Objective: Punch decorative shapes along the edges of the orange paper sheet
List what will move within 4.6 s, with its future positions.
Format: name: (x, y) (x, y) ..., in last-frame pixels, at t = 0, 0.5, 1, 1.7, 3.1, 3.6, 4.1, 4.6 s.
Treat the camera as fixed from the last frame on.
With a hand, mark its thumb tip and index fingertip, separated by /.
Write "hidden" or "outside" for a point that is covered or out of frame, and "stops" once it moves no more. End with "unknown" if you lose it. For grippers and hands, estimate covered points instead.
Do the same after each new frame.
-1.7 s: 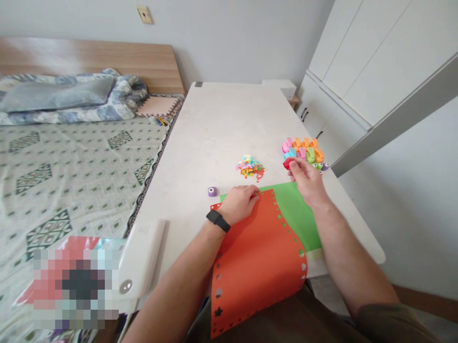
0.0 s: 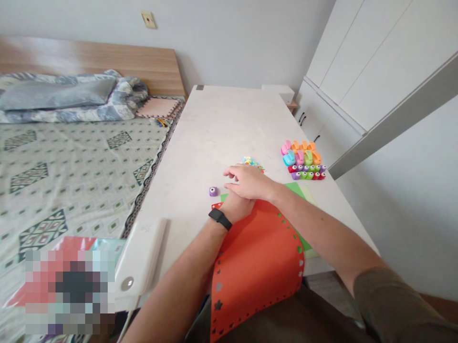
small purple craft punch: (214, 191) (215, 186) (268, 177) (268, 184) (266, 188) stops
right hand: (227, 187)/(224, 178) (215, 187)/(217, 186) (270, 180)/(269, 175) (271, 189)/(267, 183) (266, 189)/(262, 184) stops

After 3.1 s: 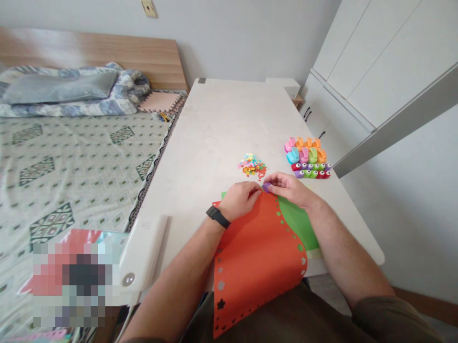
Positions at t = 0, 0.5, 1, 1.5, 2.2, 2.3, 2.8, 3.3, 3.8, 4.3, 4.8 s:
small purple craft punch: (268, 187) (268, 188) (267, 189) (268, 187) (267, 187) (268, 187) (268, 186) (267, 186) (264, 188) (266, 184) (271, 177)
left hand: (259, 192)/(262, 194) (260, 192)/(262, 194) (260, 192)/(262, 194) (259, 192)/(262, 194) (260, 192)/(261, 195) (260, 192)/(261, 195) (259, 192)/(261, 195) (266, 195)/(262, 190) (270, 196)/(265, 191) (267, 197)/(264, 188) (259, 191)/(262, 190)
right hand: (268, 188)/(264, 183) (269, 187)/(263, 184) (269, 186)/(264, 185) (268, 187)/(263, 184) (267, 189)/(263, 186) (267, 189)/(263, 187) (266, 190)/(263, 186) (265, 191)/(262, 186) (265, 194)/(258, 187) (264, 189)/(261, 185) (273, 173)/(268, 177)

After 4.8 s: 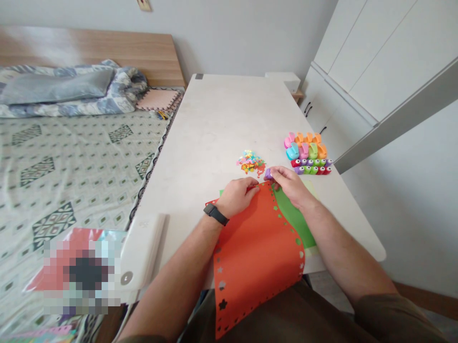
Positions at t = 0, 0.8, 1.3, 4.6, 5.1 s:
orange paper sheet: (258, 250) (258, 250) (258, 249) (255, 246) (266, 222)
small purple craft punch: (269, 173) (271, 173) (269, 174) (337, 171) (338, 171)
left hand: (258, 188)/(260, 188) (259, 191)/(265, 185) (259, 190)/(263, 176) (254, 184)/(257, 183) (237, 168)/(236, 171)
right hand: (271, 170)/(267, 174) (276, 165)/(267, 175) (274, 167)/(265, 174) (343, 170)/(342, 169) (325, 174)/(311, 171)

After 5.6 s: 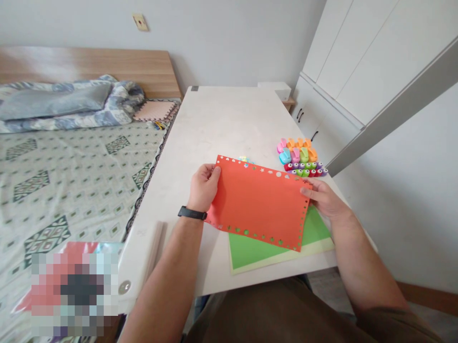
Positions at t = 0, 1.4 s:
orange paper sheet: (260, 202) (266, 225)
left hand: (221, 167)/(221, 169) (222, 218)/(232, 217)

